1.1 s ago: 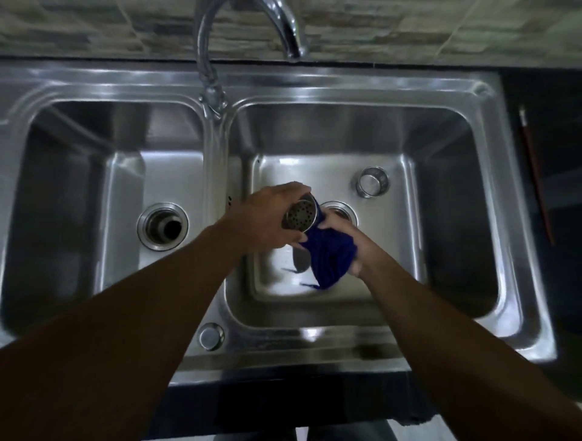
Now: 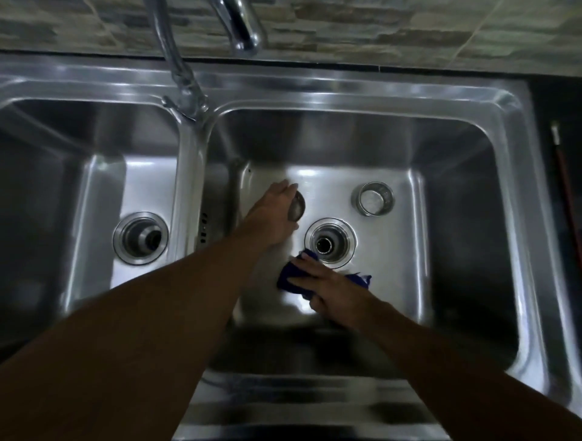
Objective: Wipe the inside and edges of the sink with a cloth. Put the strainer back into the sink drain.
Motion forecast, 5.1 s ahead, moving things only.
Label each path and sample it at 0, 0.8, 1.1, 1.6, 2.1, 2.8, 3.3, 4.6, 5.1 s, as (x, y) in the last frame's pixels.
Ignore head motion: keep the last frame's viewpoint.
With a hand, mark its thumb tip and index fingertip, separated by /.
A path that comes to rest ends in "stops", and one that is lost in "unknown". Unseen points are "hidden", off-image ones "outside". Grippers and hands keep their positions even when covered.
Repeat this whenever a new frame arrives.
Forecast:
blue cloth: (309, 276) (279, 295) (296, 317) (406, 338) outside outside outside outside outside
left hand: (295, 226)/(291, 181) (261, 274)/(271, 247) (258, 338)/(270, 301) (392, 337)/(383, 329) outside outside outside (229, 237)/(224, 199) (231, 226)/(223, 188)
right hand: (312, 293)/(294, 274) (284, 310)/(262, 289) (308, 341)/(294, 320) (417, 377)/(413, 324) outside outside outside (344, 251)/(352, 209) (363, 222)/(374, 183)

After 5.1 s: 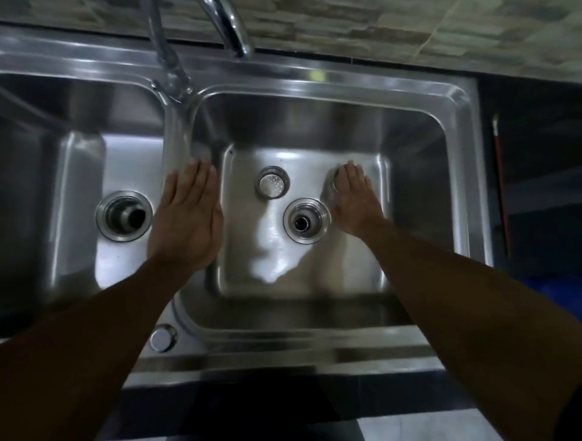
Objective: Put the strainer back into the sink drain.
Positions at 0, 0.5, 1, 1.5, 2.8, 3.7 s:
round metal sink strainer: (272, 182) (272, 182) (272, 182) (272, 182) (232, 187) (110, 216)
round metal sink strainer: (339, 178) (337, 184) (305, 218) (303, 219) hidden (241, 226)
left hand: (216, 202)/(208, 167) (223, 201)/(208, 170) (221, 201)/(207, 171) (223, 203)/(208, 170) (129, 216)/(122, 173) outside
right hand: (336, 202)/(346, 166) (326, 201)/(339, 167) (295, 235)/(306, 197) (293, 232)/(308, 200) (205, 209)/(229, 155) (99, 237)/(91, 191)

